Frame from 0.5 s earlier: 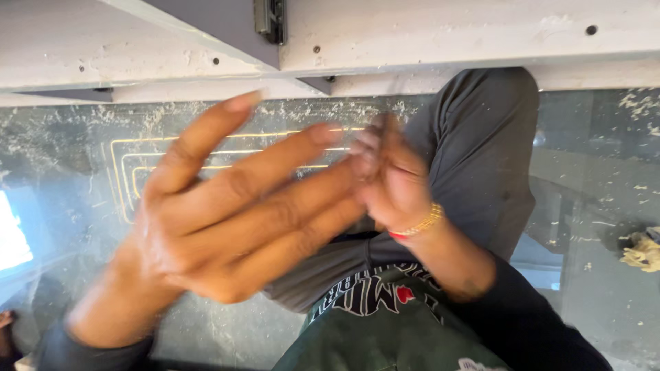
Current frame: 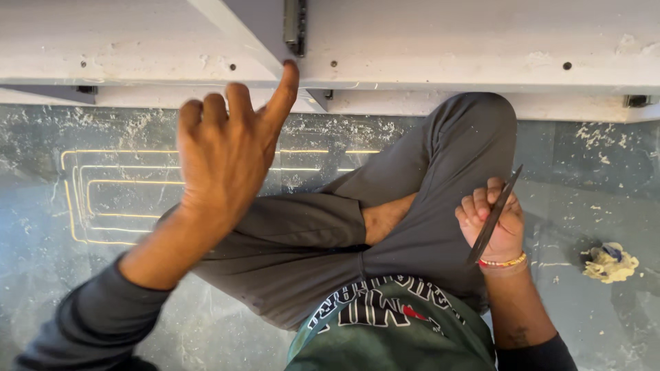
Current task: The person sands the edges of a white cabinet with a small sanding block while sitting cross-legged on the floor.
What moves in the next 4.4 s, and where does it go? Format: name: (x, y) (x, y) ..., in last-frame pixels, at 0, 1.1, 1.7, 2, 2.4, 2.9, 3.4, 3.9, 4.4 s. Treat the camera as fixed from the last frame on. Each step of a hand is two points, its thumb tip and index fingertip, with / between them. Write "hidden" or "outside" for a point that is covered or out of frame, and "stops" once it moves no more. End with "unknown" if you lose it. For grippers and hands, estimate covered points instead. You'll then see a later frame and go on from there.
slotted metal plane blade: (495, 214) (508, 196) (485, 199) (480, 206) (477, 236) (449, 300) (443, 275) (426, 270) (449, 271)
left hand: (258, 106)/(287, 61) outside (321, 26)/outside (344, 21)/outside outside outside outside unknown
right hand: (502, 208)/(494, 202) (520, 180)/(507, 182) (513, 177)/(497, 177) (511, 175)/(493, 179) (483, 200)/(466, 198) (460, 296)/(438, 261) (465, 268)/(441, 238) (451, 252)/(431, 250) (480, 259)/(454, 247)

